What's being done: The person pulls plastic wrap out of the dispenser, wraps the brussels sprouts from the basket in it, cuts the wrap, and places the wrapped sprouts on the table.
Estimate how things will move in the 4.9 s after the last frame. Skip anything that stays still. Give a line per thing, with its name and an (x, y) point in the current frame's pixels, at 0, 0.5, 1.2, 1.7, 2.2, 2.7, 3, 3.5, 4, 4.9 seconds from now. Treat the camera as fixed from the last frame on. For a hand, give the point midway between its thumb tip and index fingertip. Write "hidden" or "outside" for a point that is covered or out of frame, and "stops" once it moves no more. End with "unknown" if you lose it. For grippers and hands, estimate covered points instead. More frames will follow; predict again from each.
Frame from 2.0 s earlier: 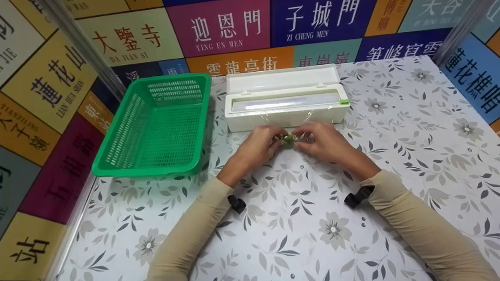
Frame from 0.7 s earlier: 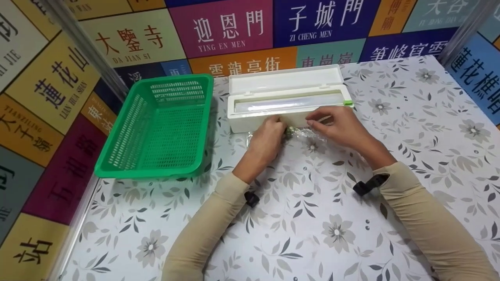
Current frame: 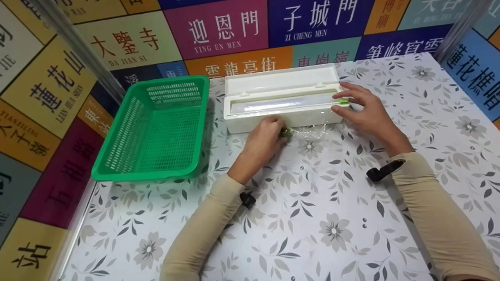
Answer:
sheet of clear plastic wrap: (295, 136) (275, 139) stops
left hand: (290, 131) (321, 126) (351, 108) (354, 103) (347, 99) (342, 99) (339, 99) (338, 99) (328, 100) (306, 103)

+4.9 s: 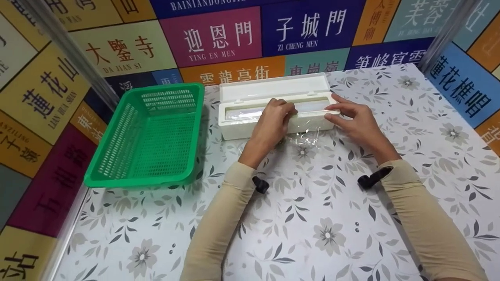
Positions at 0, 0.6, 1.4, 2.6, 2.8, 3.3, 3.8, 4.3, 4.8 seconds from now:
left hand: (298, 110) (281, 112) (254, 115) (256, 115) (255, 115) (252, 116) (240, 117) (234, 117) (231, 115)

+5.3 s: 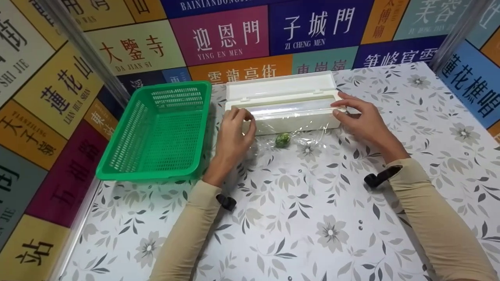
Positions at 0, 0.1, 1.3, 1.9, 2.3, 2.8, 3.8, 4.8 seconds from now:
sheet of clear plastic wrap: (285, 137) (285, 137) (284, 136) (286, 135) (286, 135) (287, 140) (286, 143) (274, 143)
left hand: (258, 117) (266, 121) (287, 137) (258, 117) (255, 119) (254, 122) (255, 148) (253, 137)
right hand: (337, 105) (338, 103) (296, 137) (325, 108) (328, 113) (329, 122) (328, 145) (298, 137)

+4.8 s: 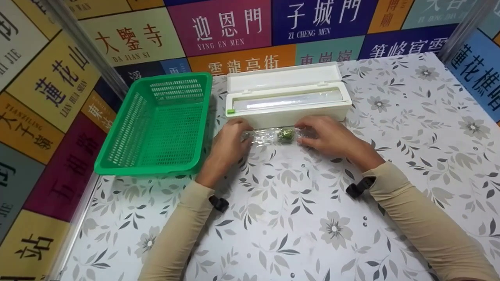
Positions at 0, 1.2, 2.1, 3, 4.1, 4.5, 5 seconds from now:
brussels sprout: (285, 136) (281, 148) (279, 149) (280, 150) (284, 158) stops
sheet of clear plastic wrap: (277, 137) (289, 152) (283, 152) (280, 143) (284, 152) stops
left hand: (255, 130) (287, 145) (290, 149) (287, 153) (287, 141) (286, 136) (288, 144)
right hand: (301, 131) (298, 145) (296, 149) (292, 149) (290, 152) (289, 149) (291, 144)

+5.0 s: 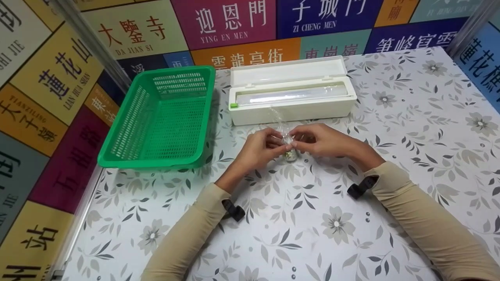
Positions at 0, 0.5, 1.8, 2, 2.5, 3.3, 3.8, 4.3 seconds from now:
sheet of clear plastic wrap: (288, 144) (288, 146) (288, 152) (290, 152) (290, 153) (287, 154) (290, 152) (289, 150)

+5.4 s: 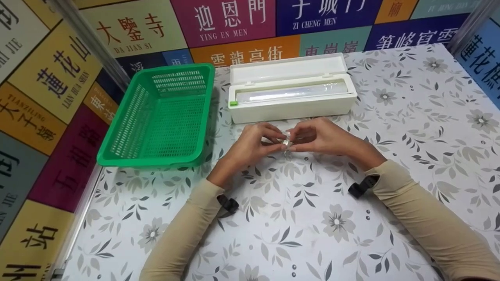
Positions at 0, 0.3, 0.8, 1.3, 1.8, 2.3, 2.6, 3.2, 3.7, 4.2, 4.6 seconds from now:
brussels sprout: (287, 145) (286, 145) (289, 145) (289, 148) (287, 149) (286, 154) (289, 153) (292, 158) (290, 151) (290, 146) (292, 150)
sheet of clear plastic wrap: (287, 144) (286, 144) (289, 145) (289, 147) (287, 147) (286, 153) (289, 152) (292, 157) (290, 151) (290, 147) (291, 152)
left hand: (291, 140) (291, 140) (293, 141) (290, 144) (289, 147) (287, 154) (289, 152) (293, 151) (291, 146) stops

